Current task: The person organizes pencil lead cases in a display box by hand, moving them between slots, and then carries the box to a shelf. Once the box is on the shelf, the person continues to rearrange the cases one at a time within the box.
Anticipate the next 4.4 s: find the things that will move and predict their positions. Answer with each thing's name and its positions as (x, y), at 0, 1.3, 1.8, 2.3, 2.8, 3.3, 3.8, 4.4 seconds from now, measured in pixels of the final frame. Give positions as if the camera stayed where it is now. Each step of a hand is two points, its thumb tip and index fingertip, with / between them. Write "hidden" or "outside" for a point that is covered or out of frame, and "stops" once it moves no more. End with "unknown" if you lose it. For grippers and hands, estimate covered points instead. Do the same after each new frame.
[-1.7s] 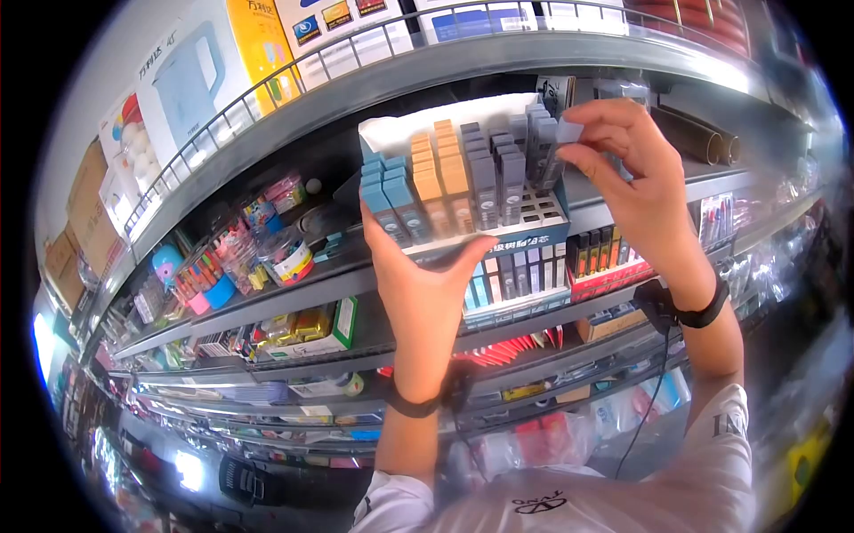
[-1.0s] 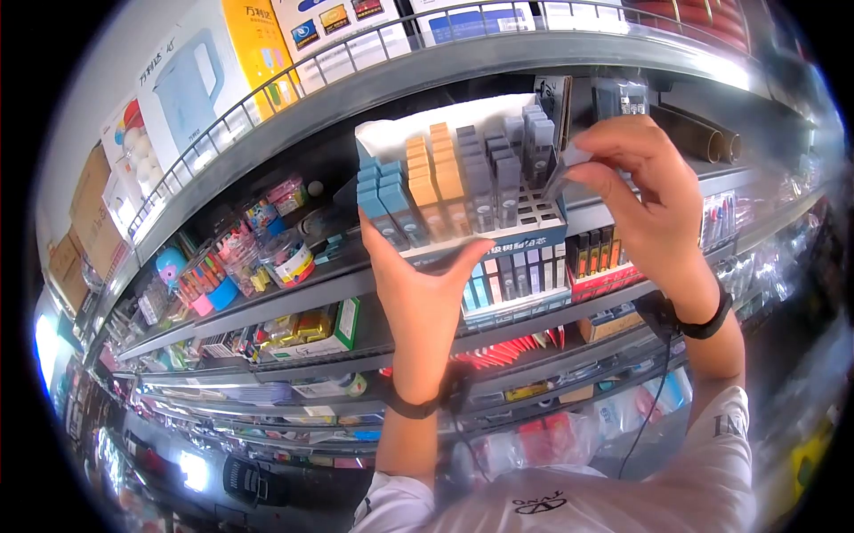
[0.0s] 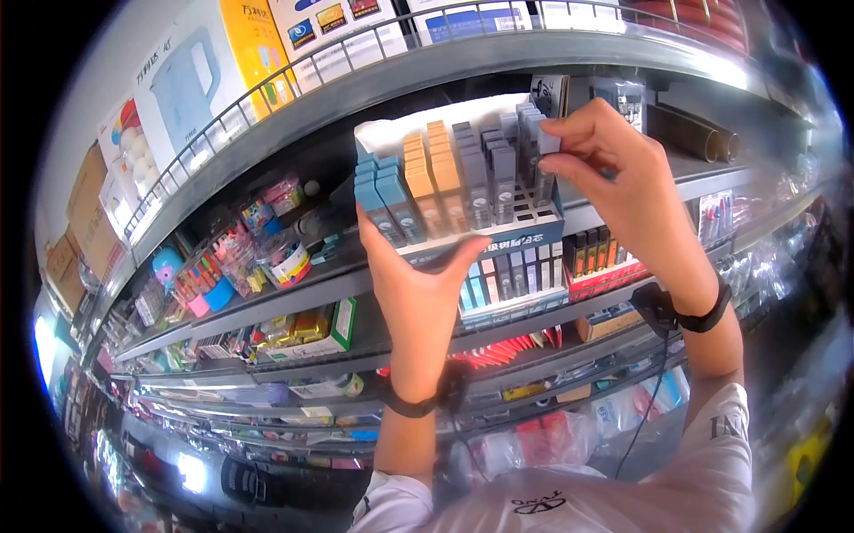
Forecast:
lead case with light gray-blue cap: (546, 167) (542, 189) (543, 188) (546, 180) (549, 172) (552, 165) hidden hidden
lead case with light gray-blue cap: (526, 119) (513, 123) (513, 117) (516, 119) (521, 115) (607, 144) (559, 181) (545, 167)
left hand: (480, 239)/(371, 196) (485, 245)/(368, 199) (487, 243)/(369, 196) (486, 235)/(367, 179) stops
right hand: (551, 162)/(555, 131) (531, 133)/(513, 108) (526, 126)/(515, 104) (542, 139)/(520, 105) (529, 118)/(528, 89) (620, 152)/(620, 111) (584, 187)/(563, 161) (554, 168)/(544, 137)

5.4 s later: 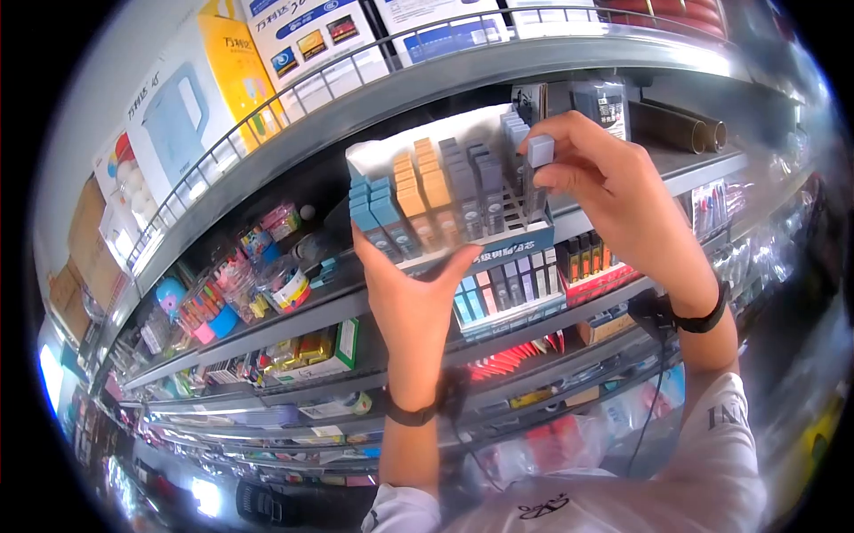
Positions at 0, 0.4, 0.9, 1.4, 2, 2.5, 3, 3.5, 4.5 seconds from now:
lead case with light gray-blue cap: hidden hidden hidden (550, 201) (549, 192) (547, 184) (545, 193) hidden hidden
lead case with light gray-blue cap: (536, 173) (544, 169) (554, 195) (559, 222) (573, 168) (548, 198) hidden hidden hidden
lead case with dark gray cap: (492, 197) (485, 206) (496, 215) (521, 226) (519, 217) (517, 209) (508, 218) (504, 212) (565, 153)
left hand: (473, 247)/(366, 211) (470, 248)/(373, 212) (477, 257)/(376, 227) (481, 266)/(378, 242) (469, 263)/(348, 216) (478, 265)/(361, 226) (474, 261)/(371, 234) (480, 262)/(383, 240) (475, 262)/(369, 238)
right hand: (550, 172)/(536, 144) (546, 172)/(548, 137) (565, 208)/(562, 174) (565, 232)/(560, 200) (577, 198)/(581, 159) (556, 214)/(555, 176) (558, 216)/(552, 174) (527, 230)/(527, 195) (578, 167)/(621, 105)

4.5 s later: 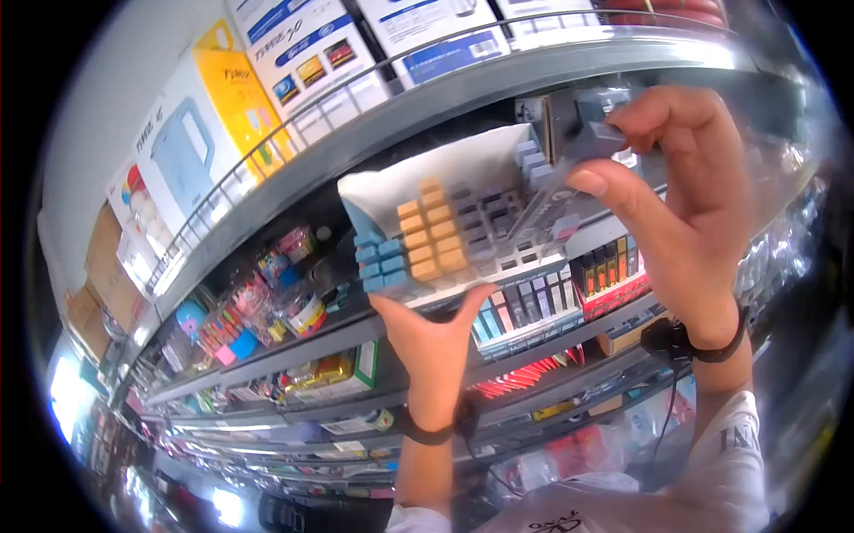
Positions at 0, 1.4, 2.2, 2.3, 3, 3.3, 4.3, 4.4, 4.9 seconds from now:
lead case with dark gray cap: (560, 180) (509, 155) (579, 247) (575, 246) (546, 241) (529, 220) (570, 268) (576, 292) (594, 258)
left hand: (485, 285)/(378, 265) (486, 283)/(375, 272) (484, 286)/(384, 265) (486, 286)/(386, 265) (486, 284)/(393, 267) (493, 290)/(372, 253) (489, 288)/(388, 267) (488, 287)/(388, 269) (487, 288)/(392, 276)
right hand: (577, 192)/(618, 123) (520, 169)/(513, 141) (636, 250)/(644, 230) (626, 267)/(639, 243) (609, 288)/(620, 298) (606, 253)/(609, 254) (598, 322)/(637, 319) (595, 337)/(645, 336) (623, 314)/(704, 308)

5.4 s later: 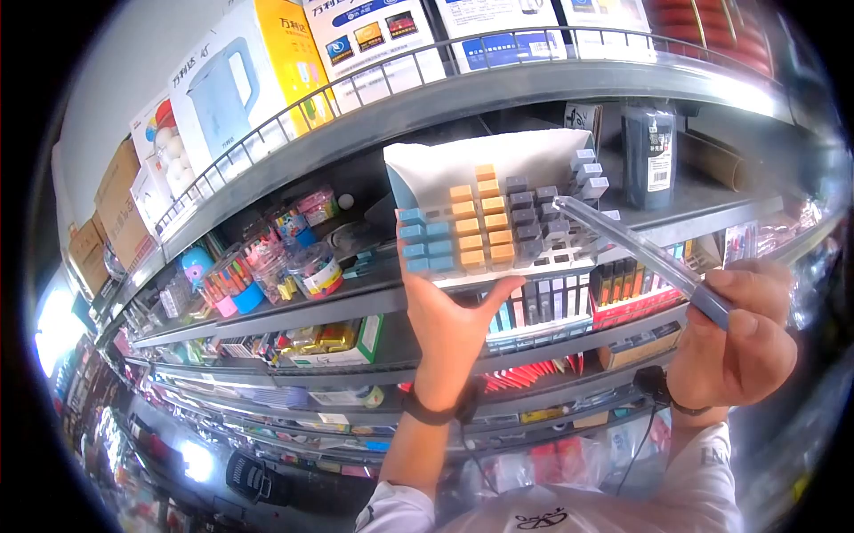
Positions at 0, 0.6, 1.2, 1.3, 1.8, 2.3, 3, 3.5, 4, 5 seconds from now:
lead case with light gray-blue cap: (607, 219) (598, 224) (587, 218) (586, 219) hidden hidden (599, 233) hidden hidden hidden
lead case with dark gray cap: (643, 253) (642, 275) (610, 186) (600, 176) (562, 176) hidden hidden hidden hidden hidden
lead case with dark gray cap: hidden (548, 211) (536, 228) (536, 227) (539, 226) (549, 225) (543, 224) hidden hidden (542, 235)
left hand: (513, 279)/(423, 249) (517, 281)/(418, 243) (511, 277)/(412, 240) (511, 277)/(413, 239) (515, 277)/(410, 242) (512, 278)/(416, 242) (517, 282)/(417, 245) (504, 278)/(408, 249) (505, 279)/(405, 246) (512, 281)/(423, 249)
right hand: (662, 307)/(714, 314) (651, 321)/(706, 323) (647, 194)/(655, 175) (617, 184)/(620, 167) (580, 184)/(583, 165) (602, 207)/(596, 188) (626, 212)/(625, 199) (613, 199)/(614, 186) (600, 203)/(599, 186) (599, 218)/(593, 200)

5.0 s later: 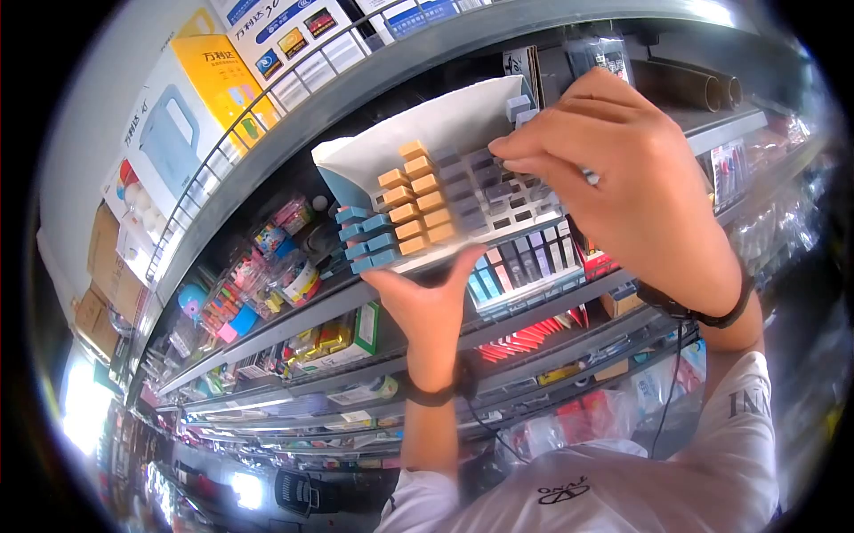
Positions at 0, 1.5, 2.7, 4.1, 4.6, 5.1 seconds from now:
lead case with dark gray cap: (499, 193) (496, 184) (486, 183) (502, 149) (500, 152) (514, 146)
lead case with dark gray cap: (504, 160) (498, 119) (511, 126) hidden (508, 130) (507, 133)
right hand: (535, 161)/(522, 143) (560, 127)/(513, 117) (519, 198)/(506, 175) (537, 141)/(522, 118) (536, 154)/(524, 141) (551, 168)/(537, 157)

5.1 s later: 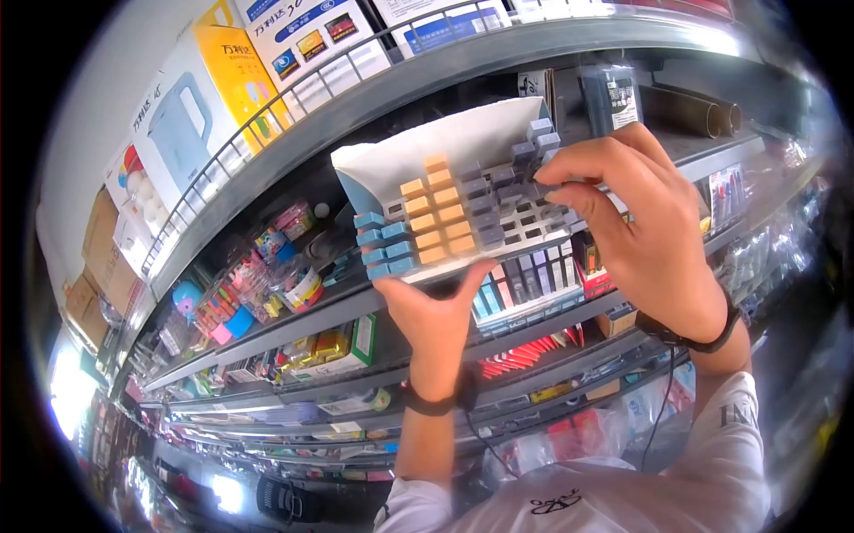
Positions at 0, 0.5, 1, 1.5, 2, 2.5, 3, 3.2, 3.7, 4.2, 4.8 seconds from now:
lead case with dark gray cap: (522, 152) (521, 149) (521, 148) (517, 143) (519, 138) (517, 137) (508, 133) (510, 134) (514, 136) (512, 135) (524, 148)
left hand: (490, 261)/(393, 247) (489, 261)/(395, 248) (486, 262)/(389, 245) (485, 258)/(385, 237) (484, 257)/(381, 237) (486, 259)/(377, 236) (486, 255)/(374, 232) unknown
right hand: (570, 188)/(560, 177) (557, 170)/(543, 151) (620, 213)/(558, 169) (594, 192)/(547, 160) (544, 162)/(538, 142) (545, 162)/(543, 153) (536, 155)/(537, 148) (532, 152)/(529, 143) (537, 159)/(537, 148) (554, 173)/(546, 158) (568, 214)/(558, 181)

